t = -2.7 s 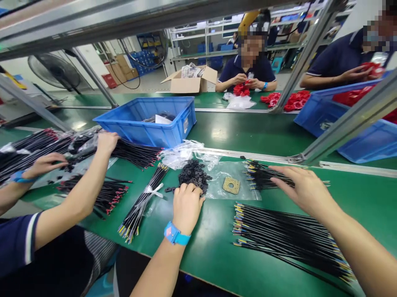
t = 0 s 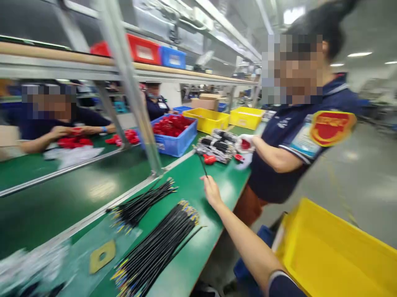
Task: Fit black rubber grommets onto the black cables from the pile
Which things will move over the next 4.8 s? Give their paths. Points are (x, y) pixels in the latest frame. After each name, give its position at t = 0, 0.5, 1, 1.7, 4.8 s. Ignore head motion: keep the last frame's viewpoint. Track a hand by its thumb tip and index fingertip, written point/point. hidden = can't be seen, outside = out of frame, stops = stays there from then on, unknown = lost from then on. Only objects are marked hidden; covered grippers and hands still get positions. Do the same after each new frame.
black cable with colored wire ends: (205, 170) (180, 205) outside (150, 222) hidden

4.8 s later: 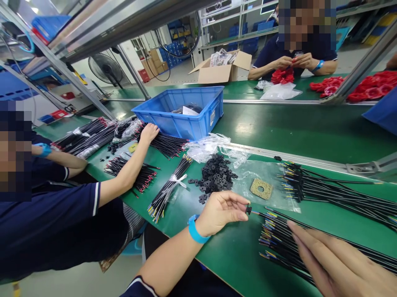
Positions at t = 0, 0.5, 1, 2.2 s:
black cable with colored wire ends: hidden (331, 258) (318, 274) (337, 263)
black rubber grommet: (249, 210) (258, 227) (264, 244) (279, 231)
left hand: (252, 221)/(247, 204) (268, 243)/(261, 223) (265, 254)/(265, 235) (241, 241)/(244, 188)

